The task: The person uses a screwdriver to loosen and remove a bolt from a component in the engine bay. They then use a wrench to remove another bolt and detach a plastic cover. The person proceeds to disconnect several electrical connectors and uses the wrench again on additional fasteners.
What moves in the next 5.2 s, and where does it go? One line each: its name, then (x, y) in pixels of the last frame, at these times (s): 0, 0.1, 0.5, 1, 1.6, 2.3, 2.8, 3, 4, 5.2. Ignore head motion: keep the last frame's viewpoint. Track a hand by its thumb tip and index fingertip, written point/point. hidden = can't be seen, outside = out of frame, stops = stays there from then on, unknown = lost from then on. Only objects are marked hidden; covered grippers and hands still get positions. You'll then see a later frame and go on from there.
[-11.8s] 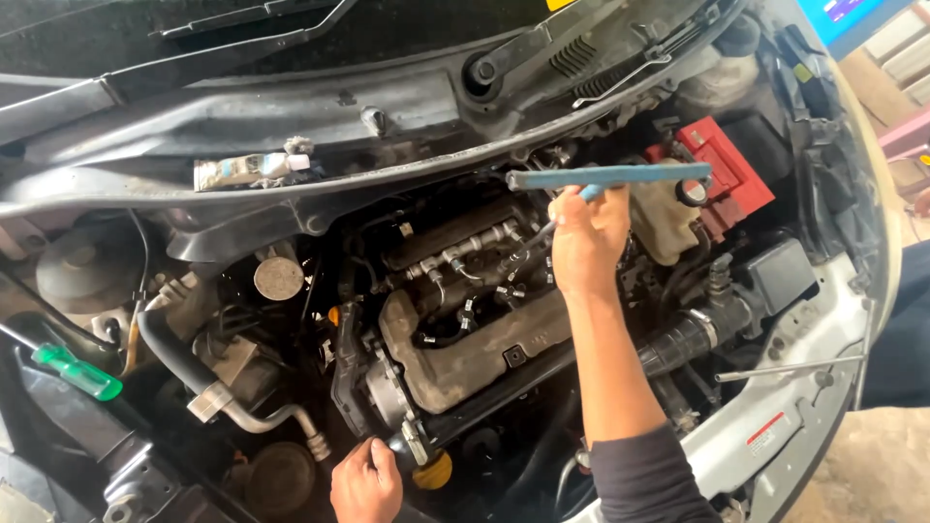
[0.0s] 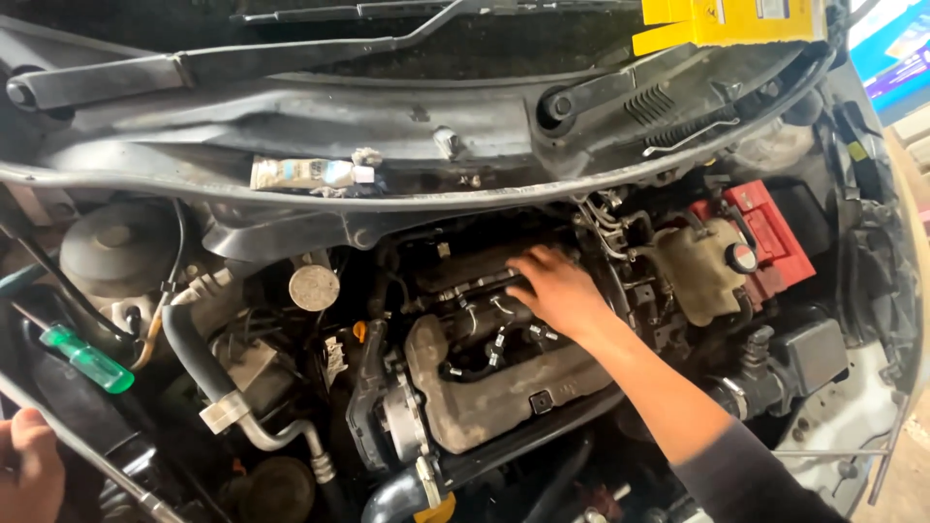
small metal bolt: (477, 182) (477, 182) (476, 162) (554, 281) hidden hidden hidden hidden hidden hidden
left hand: (34, 435)/(52, 445) (38, 428)/(54, 442) (43, 416)/(52, 425) (155, 422)/(167, 405) (498, 295)/(489, 278) (497, 301)/(489, 284) (498, 300)/(491, 284) (500, 299)/(493, 282) stops
right hand: (511, 291)/(511, 265) (509, 273)/(511, 251) (480, 159)/(484, 152) (554, 283)/(556, 275) (552, 297)/(551, 285) (553, 292)/(553, 281) (551, 291)/(549, 287) (553, 291)/(547, 282) (549, 288)/(557, 280) (476, 169)/(497, 166)

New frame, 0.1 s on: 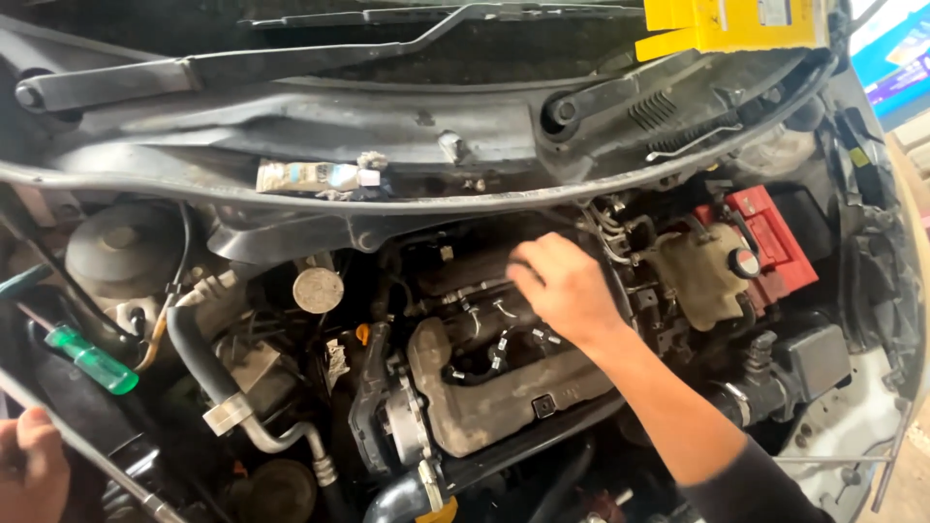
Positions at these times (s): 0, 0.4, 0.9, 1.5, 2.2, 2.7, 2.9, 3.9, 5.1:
small metal bolt: (481, 185) (478, 163) (555, 282) hidden hidden hidden hidden hidden hidden
left hand: (38, 430)/(54, 443) (43, 418)/(52, 426) (157, 423)/(169, 406) (499, 296)/(490, 279) (498, 301)/(490, 285) (499, 301)/(492, 285) (501, 300)/(494, 283) stops
right hand: (511, 274)/(513, 251) (482, 160)/(486, 153) (555, 284)/(557, 276) (553, 297)/(552, 286) (554, 293)/(554, 282) (552, 292)/(550, 288) (554, 292)/(548, 283) (550, 289)/(558, 281) (478, 170)/(498, 167)

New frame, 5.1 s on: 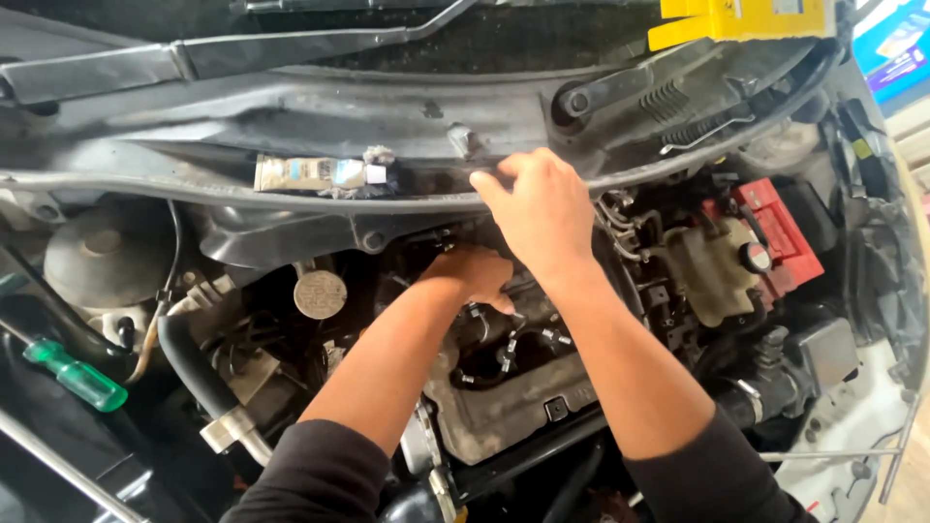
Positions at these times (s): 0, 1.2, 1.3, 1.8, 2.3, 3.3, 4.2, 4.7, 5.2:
left hand: (506, 314)/(495, 287) (505, 317)/(484, 299) (506, 317)/(487, 295) (506, 317)/(487, 295) (506, 315)/(488, 293) (507, 317)/(476, 305) (504, 320)/(484, 297) stops
right hand: (480, 178)/(502, 174) (465, 350)/(464, 343) (467, 351)/(466, 344) (464, 351)/(463, 341) (473, 351)/(469, 330) (467, 351)/(472, 334) (460, 359)/(469, 337) (462, 362)/(469, 342) (453, 360)/(461, 335)

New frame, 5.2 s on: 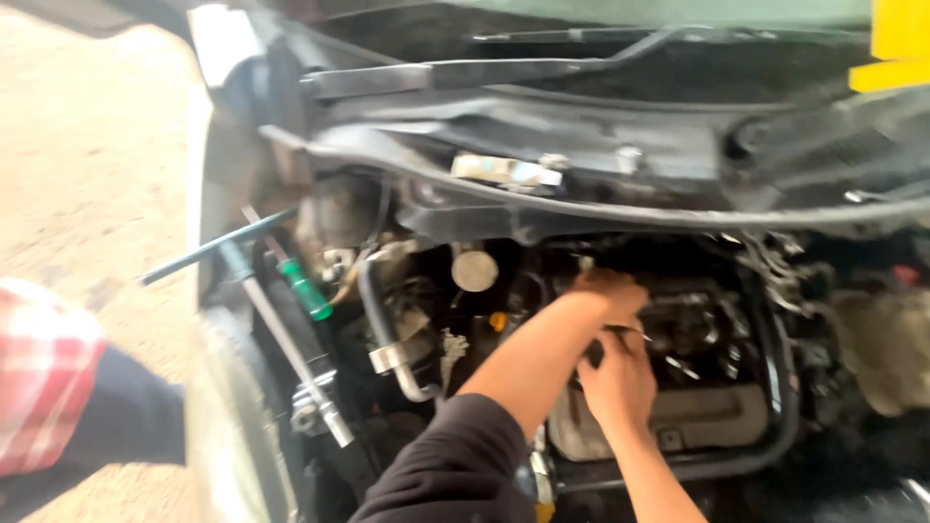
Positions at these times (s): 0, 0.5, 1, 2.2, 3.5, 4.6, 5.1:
blue T-handle socket wrench: (256, 295) (256, 295) (265, 277) (715, 316) (678, 295) (683, 302) (664, 300)
left hand: (632, 328)/(622, 309) (638, 314)/(619, 298) (292, 290)/(273, 291) (699, 340)/(687, 319) (665, 309)/(655, 302) (655, 328)/(648, 317) (648, 332)/(638, 321)
right hand: (580, 353)/(593, 333) (587, 342)/(608, 325) (594, 373)/(601, 364) (746, 305)/(788, 286) (751, 284)/(721, 215) (792, 311)/(698, 314) (776, 270)/(791, 249)

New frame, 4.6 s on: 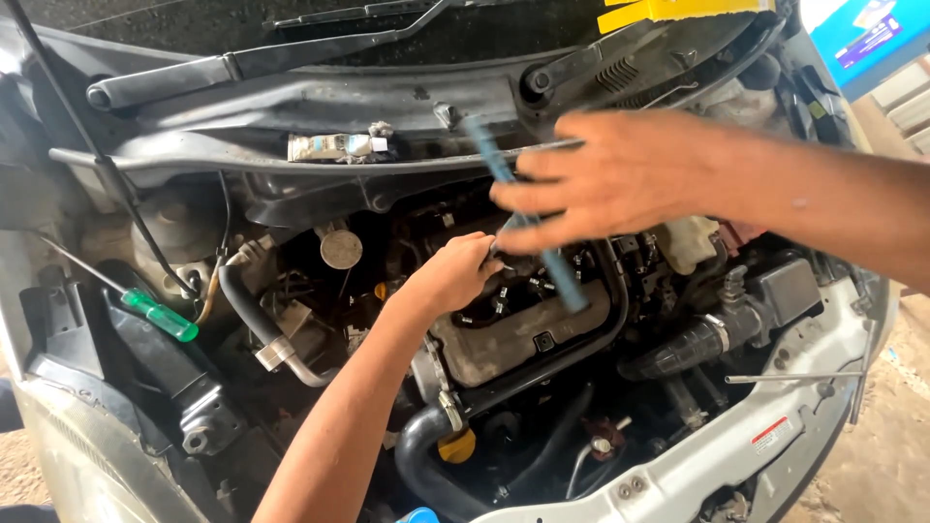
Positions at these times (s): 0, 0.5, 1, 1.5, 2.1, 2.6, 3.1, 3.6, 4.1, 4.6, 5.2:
blue T-handle socket wrench: (504, 232) (500, 238) (502, 239) (599, 204) (608, 175) (618, 188) (616, 212) (615, 218) (577, 185) (591, 210) (614, 181)
left hand: (504, 264)/(497, 257) (499, 269)/(491, 263) (505, 269)/(500, 261) (591, 233)/(580, 226) (596, 215)/(585, 213) (601, 221)/(593, 217) (587, 237)/(599, 227) (599, 238)/(601, 225) (572, 227)/(569, 212) (578, 239)/(581, 229) (596, 149)/(613, 172)
right hand: (567, 210)/(504, 235) (544, 182)/(550, 164) (526, 253)/(530, 204) (643, 187)/(641, 176) (658, 141)/(628, 119) (689, 117)/(647, 98) (681, 154)/(620, 190) (656, 151)/(648, 101) (659, 136)/(710, 142) (633, 202)/(636, 163) (626, 184)/(642, 158)

